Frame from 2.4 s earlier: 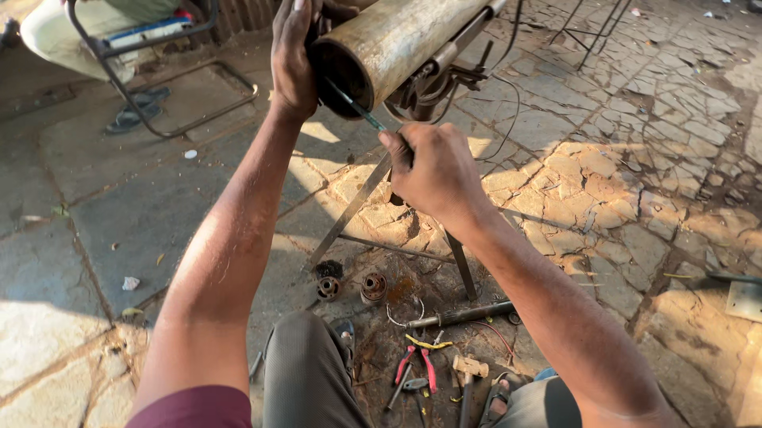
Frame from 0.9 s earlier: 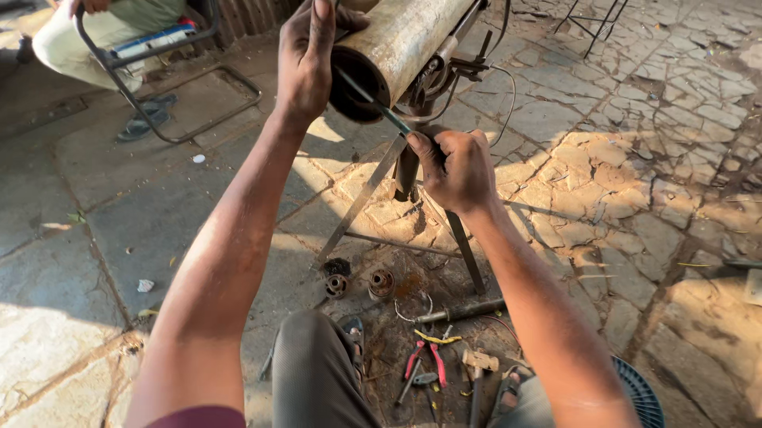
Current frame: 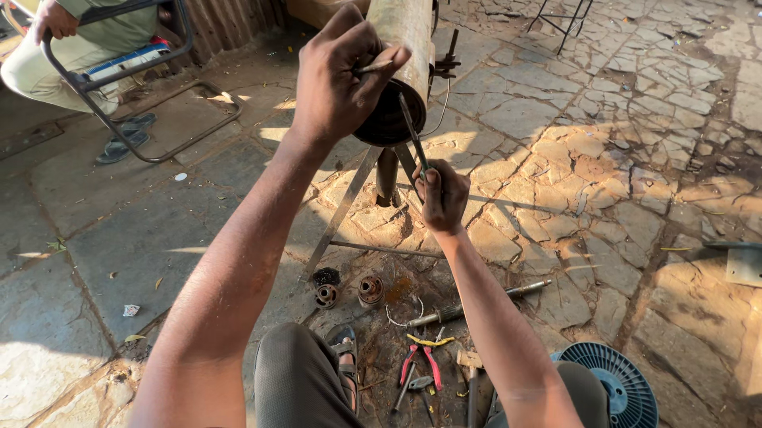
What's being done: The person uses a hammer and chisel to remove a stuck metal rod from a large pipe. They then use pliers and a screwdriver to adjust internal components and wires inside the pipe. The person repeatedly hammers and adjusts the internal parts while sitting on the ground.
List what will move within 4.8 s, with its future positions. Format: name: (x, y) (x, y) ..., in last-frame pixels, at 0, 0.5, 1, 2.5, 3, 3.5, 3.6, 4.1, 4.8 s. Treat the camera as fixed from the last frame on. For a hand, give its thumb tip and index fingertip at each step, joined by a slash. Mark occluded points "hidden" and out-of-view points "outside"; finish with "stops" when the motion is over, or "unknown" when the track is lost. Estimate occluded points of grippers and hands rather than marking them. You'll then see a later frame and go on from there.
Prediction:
large rusty metal pipe: (399, 59) (381, 81) hidden hidden hidden hidden hidden hidden (465, 93)
green-handled screwdriver: (417, 143) (504, 226) (492, 239) (457, 283) (427, 412) (442, 390) (441, 400) (448, 391) (448, 391)
thin metal retaining ring: (374, 69) (372, 123) (300, 255) hidden hidden hidden hidden hidden hidden
rusty sledge hammer: (473, 378) (473, 378) (473, 378) (473, 378) (473, 378) (473, 378) (473, 378) (473, 378) (467, 361)
left hand: (408, 52)/(377, 59) (371, 101)/(374, 89) (291, 235)/(286, 235) unknown
right hand: (432, 173)/(417, 177) (515, 243)/(501, 255) (508, 256)/(503, 270) (459, 290)/(475, 295) (422, 415)/(440, 413) (436, 403)/(451, 408) (441, 401)/(453, 405) (461, 405)/(477, 407) (460, 352)/(463, 379)

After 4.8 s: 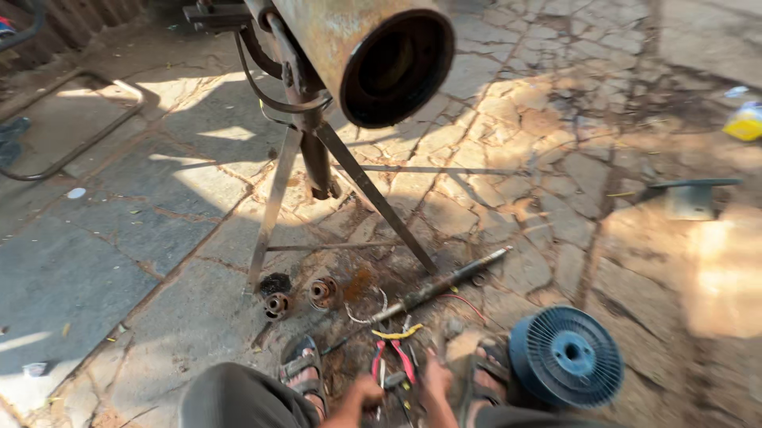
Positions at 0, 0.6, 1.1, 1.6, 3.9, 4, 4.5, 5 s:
rusty sledge hammer: (438, 351) outside (583, 151) (568, 134) (444, 349) (429, 351) (442, 340) (434, 344)
steel chisel: (380, 383) (370, 139) outside outside (294, 226) (295, 237) (350, 249) (377, 314)
left hand: (393, 399)/(390, 390) (397, 183)/(409, 162) (435, 35)/(432, 9) (434, 23)/outside (354, 142)/(363, 115) (333, 216)/(341, 205) (358, 251)/(354, 251) (389, 279)/(370, 273)
right hand: (430, 342)/(436, 367) (637, 282)/(562, 244) (542, 234)/(481, 227) (516, 207)/(464, 197) (431, 329)/(427, 356) (423, 340)/(421, 364) (424, 345)/(440, 355) (360, 312)/(376, 313)

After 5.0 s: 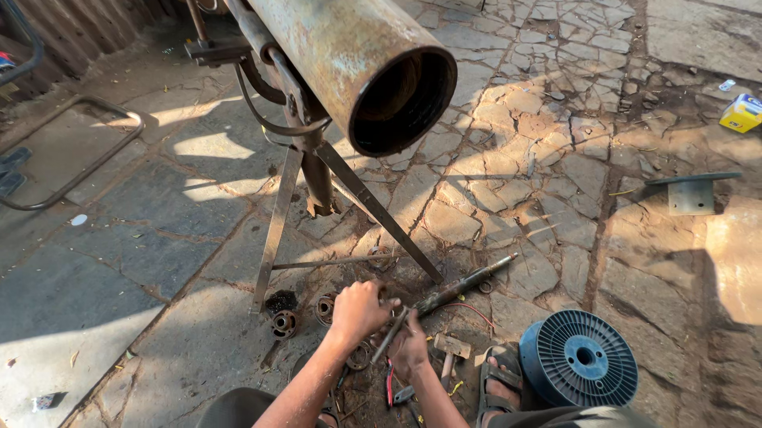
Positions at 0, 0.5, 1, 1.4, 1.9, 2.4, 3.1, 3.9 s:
large rusty metal pipe: (357, 62) (357, 62) (357, 62) (350, 61) (322, 72) (322, 72) (312, 87) (312, 87)
steel chisel: (388, 336) (434, 379) (427, 374) stops
left hand: (398, 302)/(379, 296) (391, 298)/(378, 291) (393, 291)/(382, 289) (379, 292)/(367, 282) (383, 291)/(369, 286) (390, 305)/(378, 299) (418, 392)/(413, 373) (432, 379)/(427, 371)
right hand: (370, 334)/(386, 334) (426, 376)/(439, 377) (443, 126)/(488, 75) (383, 57)/(385, 19) (332, 96)/(329, 58) (332, 126)/(333, 61) (410, 317)/(409, 279) (422, 339)/(418, 309)

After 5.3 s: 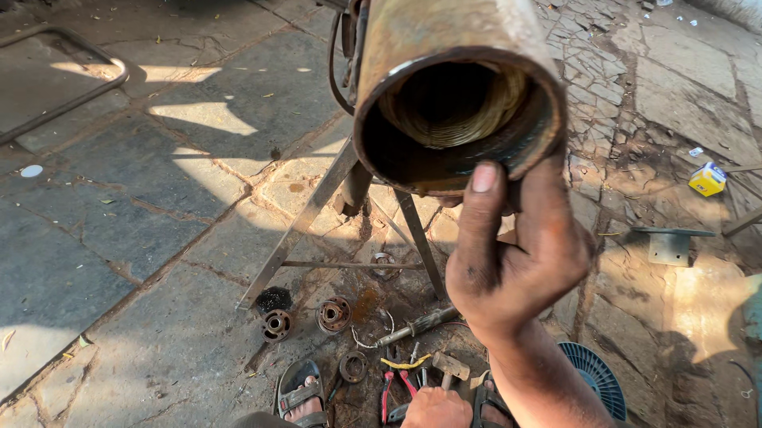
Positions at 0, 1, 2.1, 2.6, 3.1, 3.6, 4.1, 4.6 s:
large rusty metal pipe: (458, 77) (452, 89) (469, 15) (478, 73) stops
left hand: (454, 415)/(448, 418) (445, 422)/(441, 421) (444, 405)/(443, 403) unknown
right hand: (494, 169)/(533, 120) (487, 175)/(544, 127) (481, 162)/(548, 92) (451, 324)/(453, 269) (451, 350)/(444, 299) (451, 364)/(445, 313) stops

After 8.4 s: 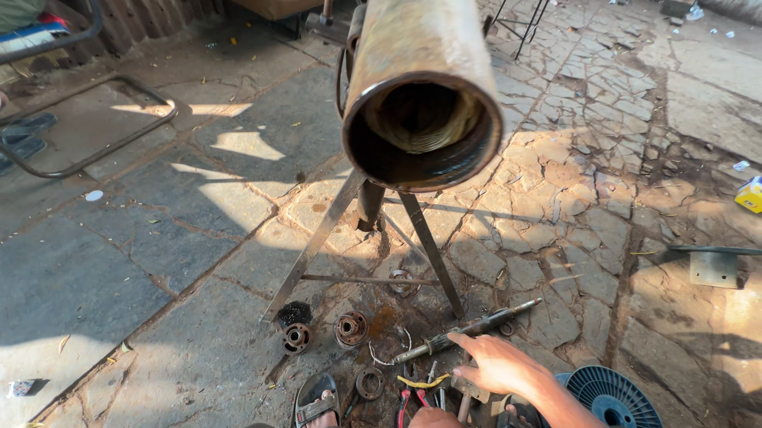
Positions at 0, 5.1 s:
large rusty metal pipe: (421, 83) (384, 8)
left hand: (451, 426)/(441, 423) outside
right hand: (458, 373)/(452, 333) (545, 281)/(527, 265)

